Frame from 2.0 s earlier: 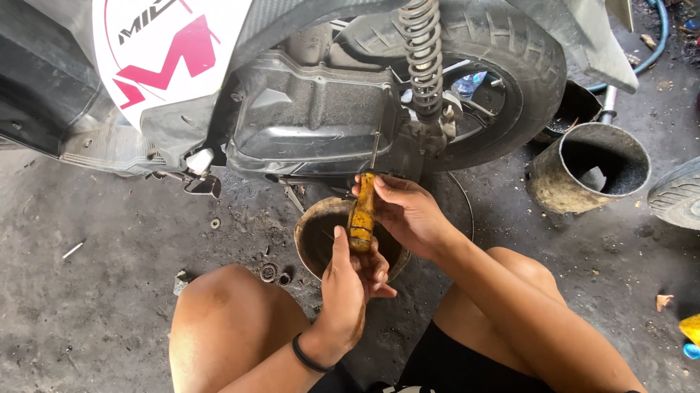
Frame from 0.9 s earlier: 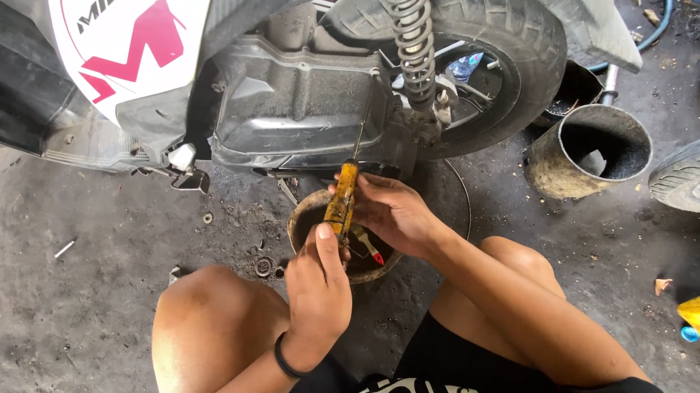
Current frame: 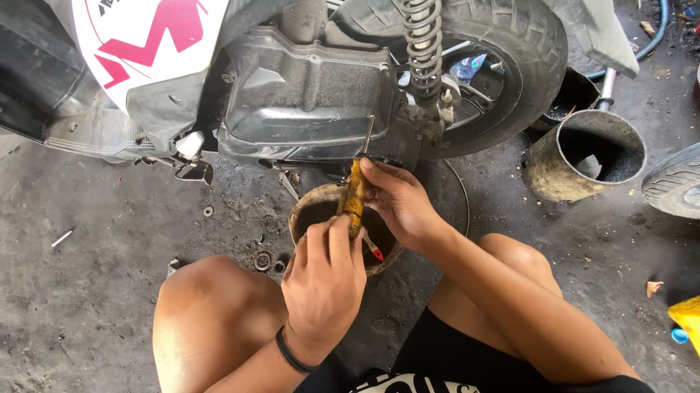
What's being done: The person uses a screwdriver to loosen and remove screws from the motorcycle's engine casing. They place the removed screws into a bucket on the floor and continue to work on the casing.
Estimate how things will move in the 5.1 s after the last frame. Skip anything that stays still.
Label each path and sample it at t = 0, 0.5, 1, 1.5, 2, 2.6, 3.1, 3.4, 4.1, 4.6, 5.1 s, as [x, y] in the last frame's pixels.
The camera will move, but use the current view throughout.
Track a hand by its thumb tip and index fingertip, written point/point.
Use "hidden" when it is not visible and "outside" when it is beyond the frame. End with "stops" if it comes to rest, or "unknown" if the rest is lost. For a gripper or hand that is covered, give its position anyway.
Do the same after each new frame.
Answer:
left hand: [353, 228]/[346, 221] [349, 225]/[317, 218] [383, 238]/[334, 219] [373, 232]/[341, 221] [334, 221]/[327, 225] [370, 237]/[345, 223] [336, 225]/[323, 223] [365, 232]/[328, 225] [322, 220]/[358, 223] [368, 235]/[320, 226] [358, 237]/[326, 236]
right hand: [364, 163]/[360, 180] [365, 172]/[341, 168] [363, 168]/[348, 173] [370, 165]/[362, 185] [364, 175]/[340, 174] [364, 170]/[366, 186] [363, 176]/[349, 171] [362, 176]/[353, 177] [363, 174]/[346, 172] [361, 168]/[361, 180] [364, 161]/[355, 176]

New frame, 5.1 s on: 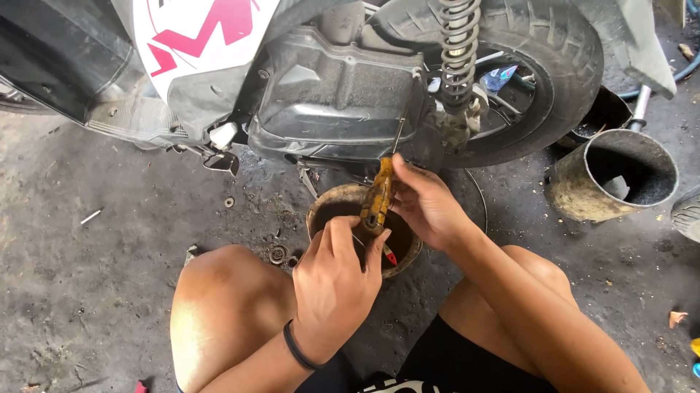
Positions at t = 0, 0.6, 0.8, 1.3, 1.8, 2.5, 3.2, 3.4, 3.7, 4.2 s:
yellow-handled screwdriver: [384, 177] [380, 176] [386, 179] [401, 184] [403, 189] [439, 204] [483, 190] [484, 186] [475, 186] [466, 186]
left hand: [385, 233]/[355, 228] [361, 220]/[354, 237] [401, 235]/[352, 213] [439, 98]/[406, 79] [417, 72]/[409, 69] [421, 79]/[418, 79] [422, 77]/[419, 75] [422, 81]/[415, 83] [432, 85]/[419, 71] [430, 81]/[422, 61]
right hand: [394, 161]/[384, 174] [390, 166]/[371, 159] [393, 165]/[384, 170] [389, 167]/[388, 172] [390, 170]/[403, 182] [412, 195]/[433, 205] [459, 174]/[474, 190] [465, 166]/[475, 185] [451, 168]/[467, 186] [447, 169]/[461, 186]

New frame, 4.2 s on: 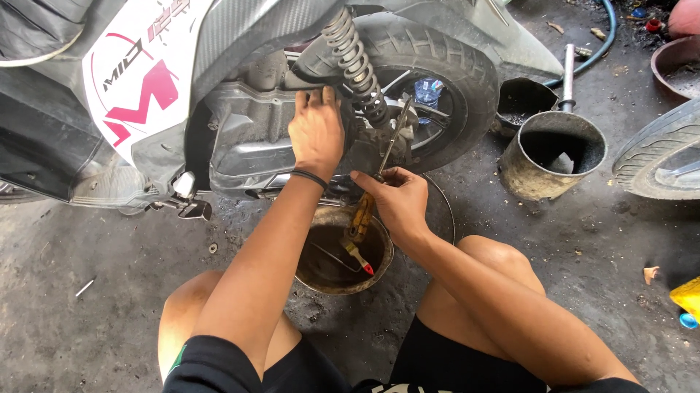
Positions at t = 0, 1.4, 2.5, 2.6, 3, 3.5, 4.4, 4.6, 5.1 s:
yellow-handled screwdriver: [375, 183] [281, 196] [254, 291] [262, 286] [257, 287] [257, 283] [240, 198] [228, 190] [221, 180]
left hand: [337, 105]/[326, 91] [229, 187]/[245, 198] [244, 286]/[245, 285] [243, 281]/[244, 280] [246, 271]/[247, 275] [251, 279]/[245, 268] [209, 159]/[216, 155] [199, 163]/[209, 155] [179, 150]/[183, 144]
right hand: [354, 173]/[373, 185] [261, 207]/[271, 199] [248, 298]/[260, 307] [250, 294]/[268, 292] [245, 297]/[260, 292] [248, 291]/[261, 293] [223, 197]/[233, 206] [210, 184]/[221, 190] [198, 169]/[208, 179]

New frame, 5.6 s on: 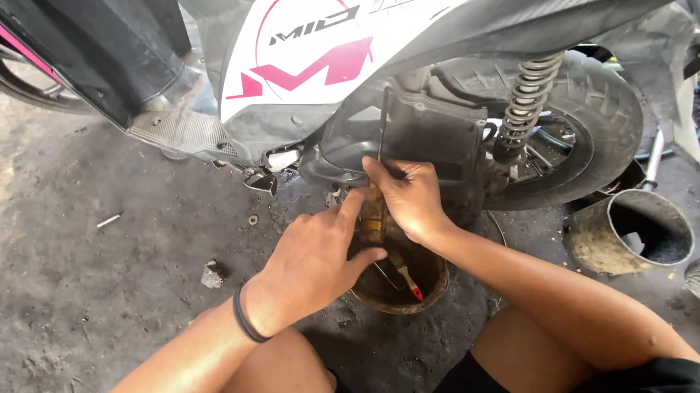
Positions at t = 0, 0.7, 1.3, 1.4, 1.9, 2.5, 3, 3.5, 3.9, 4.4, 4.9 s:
yellow-handled screwdriver: [377, 175] [366, 177] [362, 168] [363, 169] [362, 172] [364, 177] [353, 167] [351, 160] [346, 167] stops
left hand: [380, 253]/[359, 194] [348, 226]/[344, 225] [370, 216]/[333, 214] [375, 223]/[334, 217] [369, 217]/[336, 219] [343, 196]/[361, 241] [373, 215]/[319, 191] [351, 216]/[317, 195] [324, 194]/[310, 215] [342, 220]/[308, 209] [359, 228]/[309, 198]
right hand: [364, 161]/[371, 193] [354, 163]/[376, 196] [366, 146]/[339, 169] [368, 152]/[335, 169] [357, 154]/[344, 180] [341, 147]/[346, 172] [348, 164]/[350, 172] [358, 146]/[343, 159] [342, 153]/[340, 169] [348, 146]/[340, 166] [344, 158]/[339, 175]

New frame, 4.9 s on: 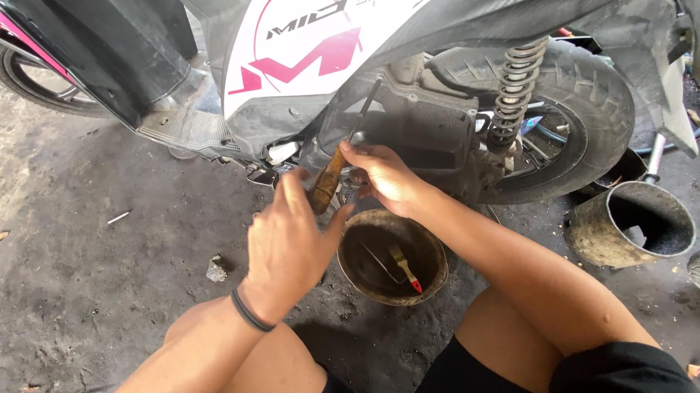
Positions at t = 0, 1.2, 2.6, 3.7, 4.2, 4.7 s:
left hand: [351, 206]/[305, 179] [343, 198]/[319, 174] [349, 207]/[310, 191] [339, 202]/[317, 178] [319, 206]/[318, 207] [360, 210]/[316, 181]
right hand: [338, 142]/[335, 160] [342, 136]/[341, 155] [345, 154]/[346, 163] [348, 148]/[334, 154] [341, 139]/[351, 162] [351, 157]/[342, 160]

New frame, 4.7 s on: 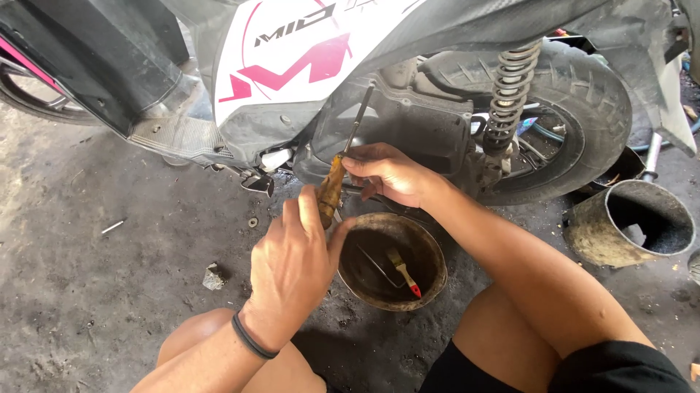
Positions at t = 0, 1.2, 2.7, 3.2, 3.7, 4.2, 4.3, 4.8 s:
left hand: [354, 220]/[308, 191] [333, 218]/[315, 229] [342, 216]/[316, 188] [347, 228]/[312, 200] [335, 231]/[314, 210] [361, 227]/[310, 190] [339, 225]/[316, 202] [338, 218]/[300, 207]
right hand: [344, 165]/[335, 167] [346, 156]/[343, 166] [347, 167]/[335, 161] [351, 175]/[335, 166] [340, 161]/[340, 175] [343, 154]/[342, 172] [341, 151]/[343, 173] [348, 141]/[347, 154]

